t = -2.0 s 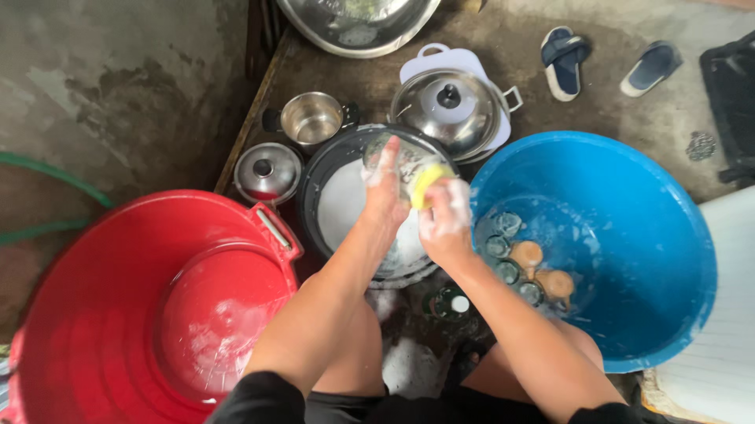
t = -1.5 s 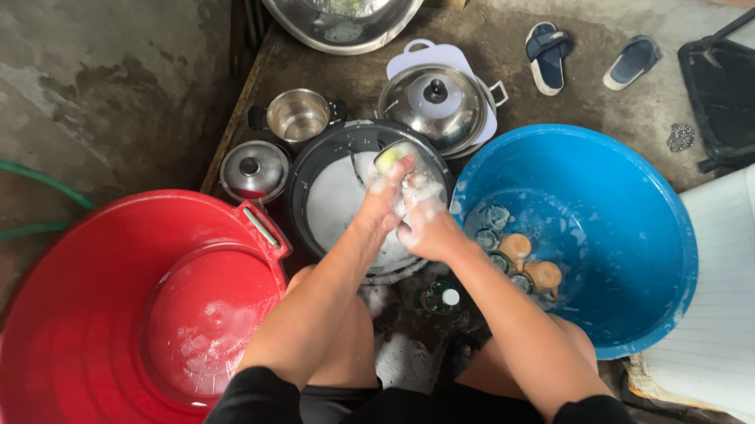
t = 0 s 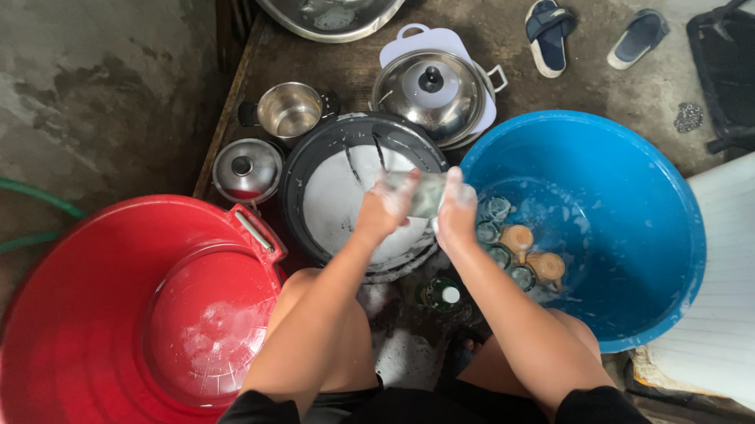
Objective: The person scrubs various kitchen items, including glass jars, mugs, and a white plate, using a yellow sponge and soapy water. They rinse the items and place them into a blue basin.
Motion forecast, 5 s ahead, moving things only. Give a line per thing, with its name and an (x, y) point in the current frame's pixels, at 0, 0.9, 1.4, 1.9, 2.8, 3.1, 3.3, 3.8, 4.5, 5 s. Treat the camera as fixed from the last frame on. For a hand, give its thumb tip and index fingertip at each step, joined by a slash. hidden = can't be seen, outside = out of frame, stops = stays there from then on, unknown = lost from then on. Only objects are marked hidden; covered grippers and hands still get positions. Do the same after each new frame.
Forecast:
yellow sponge: hidden (437, 199) (455, 200) (474, 202) (476, 193) (480, 209) (480, 208) (481, 207) (495, 207) (486, 216)
clear glass jar: (419, 194) (411, 194) (420, 200) (432, 231) (447, 238) (443, 238) (441, 238) (436, 238) (452, 240) (449, 242)
left hand: (416, 167)/(396, 167) (410, 169)/(407, 172) (433, 196)/(426, 173) (440, 205)/(449, 209) (450, 196)/(474, 193) (492, 194)/(507, 187) (501, 203)/(510, 190) (470, 219)/(465, 193) (444, 217)/(474, 237) (468, 265)/(470, 236)
right hand: (455, 168)/(436, 179) (434, 181)/(432, 183) (452, 179)/(421, 181) (457, 193)/(457, 193) (457, 199)/(465, 173) (464, 196)/(478, 192) (440, 200)/(457, 204) (456, 196)/(468, 217) (474, 194)/(475, 188) (466, 198)/(467, 206)

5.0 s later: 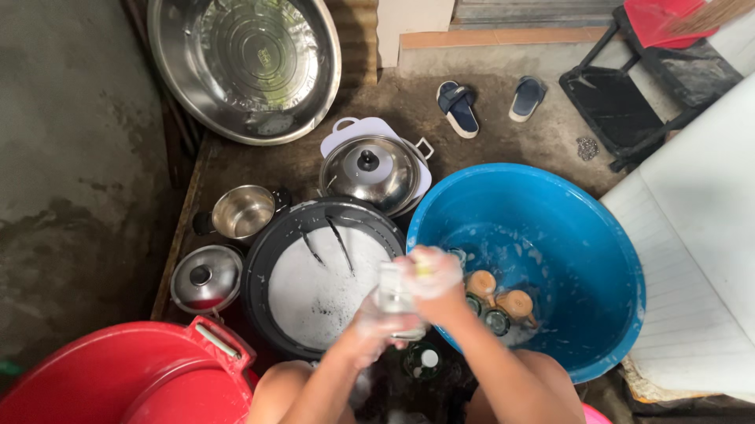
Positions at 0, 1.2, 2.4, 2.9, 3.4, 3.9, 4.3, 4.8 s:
yellow sponge: (423, 270) (423, 275) (427, 277) (414, 302) (412, 287) (414, 285) (416, 284) (559, 319)
clear glass jar: (400, 302) (391, 284) (395, 286) (381, 288) (380, 305) (416, 290) (395, 282) (537, 282)
left hand: (420, 318)/(418, 291) (412, 312)/(377, 246) (388, 291)/(393, 256) (349, 266)/(367, 274) (352, 271)/(364, 268) (434, 316)/(396, 273) (416, 275)/(419, 273) (543, 314)/(536, 271)
right hand: (401, 259)/(406, 265) (399, 270)/(409, 265) (403, 271)/(401, 250) (390, 287)/(392, 272) (389, 276)/(378, 278) (424, 264)/(410, 270) (392, 292)/(407, 250) (525, 294)/(544, 263)

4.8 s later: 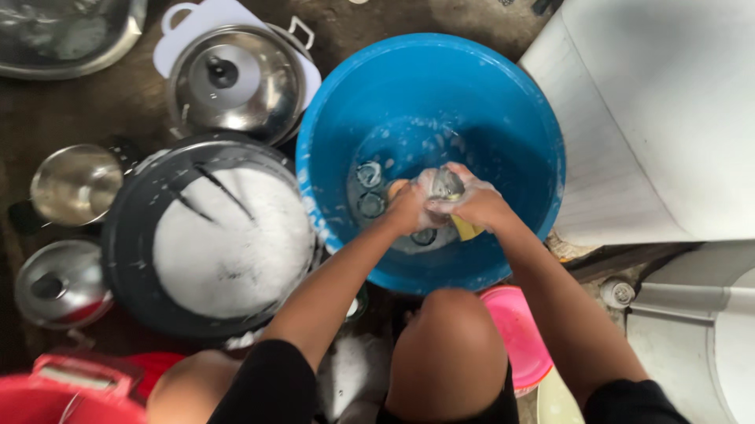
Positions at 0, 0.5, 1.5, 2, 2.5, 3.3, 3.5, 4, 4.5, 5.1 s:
yellow sponge: (466, 225) (376, 230) (227, 238) (267, 256) (276, 223) (261, 191) (269, 182) hidden hidden (258, 188)
clear glass jar: (442, 188) (444, 178) (412, 171) stops
white plastic spoon: hidden hidden hidden hidden hidden hidden hidden hidden (278, 231) (243, 223)
left hand: (450, 222)/(440, 176) (445, 187)/(446, 162) (196, 289)/(175, 264) (237, 283)/(231, 275) (239, 269)/(244, 267) (210, 239)/(204, 233) (225, 230)/(216, 221) (225, 239)/(211, 222) (236, 271)/(220, 236) (238, 240)/(242, 229)
right hand: (428, 207)/(448, 165) (435, 183)/(448, 158) (234, 250)/(213, 220) (266, 256)/(258, 245) (267, 237)/(264, 223) (266, 205)/(254, 196) (254, 210)/(251, 202) (287, 227)/(276, 210) (292, 205)/(294, 205) (245, 185)/(243, 177)

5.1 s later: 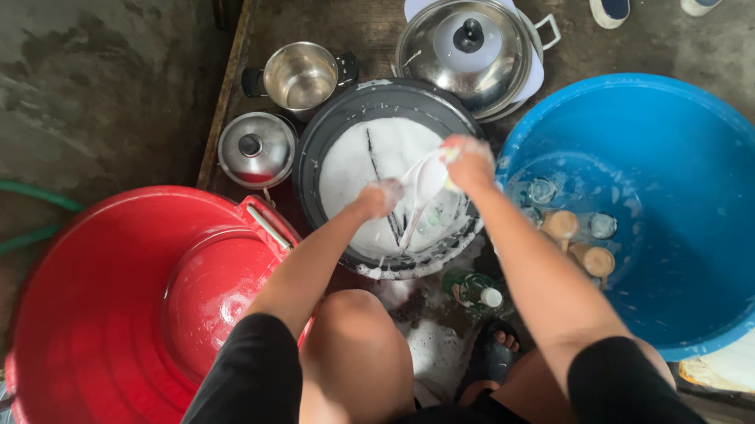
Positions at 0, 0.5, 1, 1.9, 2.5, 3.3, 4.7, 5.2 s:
yellow sponge: (452, 165) (444, 159) (448, 160) (465, 163) (454, 179) (483, 192) (491, 132) (500, 135)
white rice paddle: (415, 172) (409, 173) (418, 185) (434, 162) (438, 193) (456, 170) (435, 161) (417, 145)
white plastic spoon: (426, 188) (423, 213) (423, 213) hidden hidden hidden hidden hidden
left hand: (402, 198)/(407, 191) (392, 196)/(393, 185) (404, 216)/(396, 206) (434, 208)/(415, 174) (443, 221)/(438, 220) (455, 191)/(450, 218) (438, 173)/(444, 189) (422, 173)/(415, 165)
right hand: (443, 157)/(445, 149) (431, 150)/(451, 117) (416, 145)/(429, 147) (484, 118)/(473, 117) (425, 174)/(437, 163) (505, 112)/(481, 133) (462, 123)/(456, 135) (473, 145)/(478, 118)

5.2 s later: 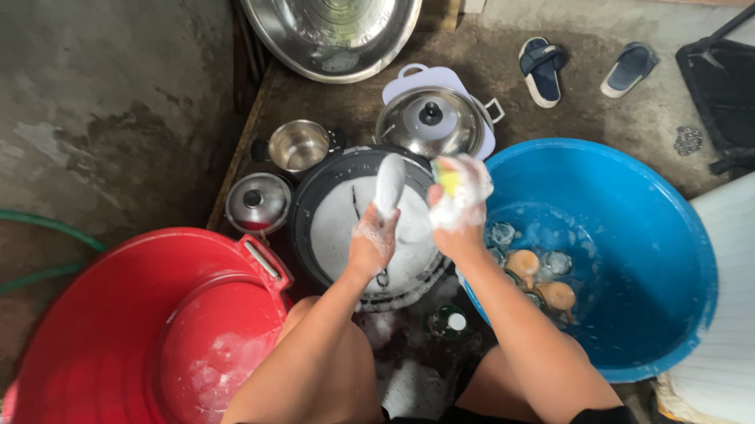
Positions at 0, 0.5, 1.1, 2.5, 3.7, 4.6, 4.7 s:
yellow sponge: (449, 180) (451, 192) (445, 213) (422, 180) (447, 208) (445, 190) (441, 183)
white rice paddle: (389, 191) (433, 220) (428, 217) (419, 216) (403, 180) (426, 203) (416, 196)
left hand: (394, 213)/(389, 207) (424, 255)/(432, 228) (422, 247)/(413, 227) (434, 236)/(431, 214) (394, 199)/(412, 206) (424, 234)/(419, 217) (420, 229)/(411, 210)
right hand: (430, 189)/(431, 168) (425, 175)/(435, 193) (452, 165)/(446, 195) (423, 180)/(426, 173) (443, 202)/(447, 188) (465, 153)/(446, 167) (438, 169)/(423, 180)

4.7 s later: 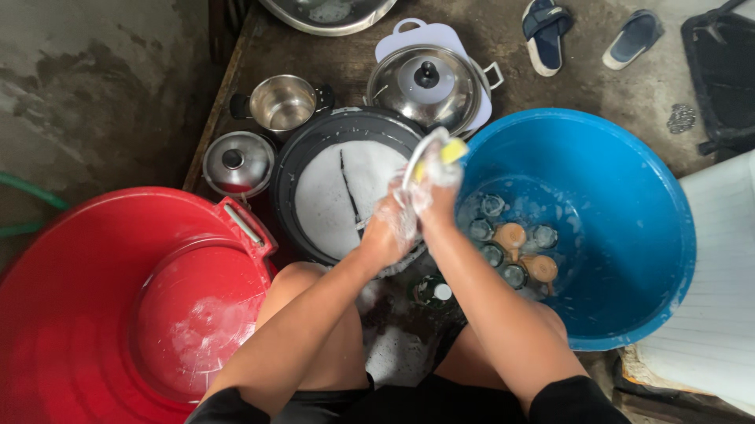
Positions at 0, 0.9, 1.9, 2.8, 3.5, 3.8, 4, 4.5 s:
yellow sponge: (444, 157) (445, 172) (474, 138) (462, 162) (409, 176) (389, 215) (400, 205) (386, 229)
white rice paddle: (416, 168) (420, 192) (434, 182) (434, 180) (384, 160) (340, 150) (375, 147) (336, 156)
left hand: (418, 204)/(411, 183) (404, 204)/(404, 201) (423, 215)/(422, 218) (414, 216)/(411, 205) (397, 165)/(402, 156) (318, 128)/(336, 123) (376, 145)/(368, 139) (346, 159)/(355, 159)
right hand: (441, 141)/(424, 152) (420, 154)/(425, 155) (454, 130)/(453, 141) (453, 124)/(448, 139) (393, 170)/(413, 153) (368, 222)/(372, 224) (377, 219)/(380, 217) (361, 238)/(367, 243)

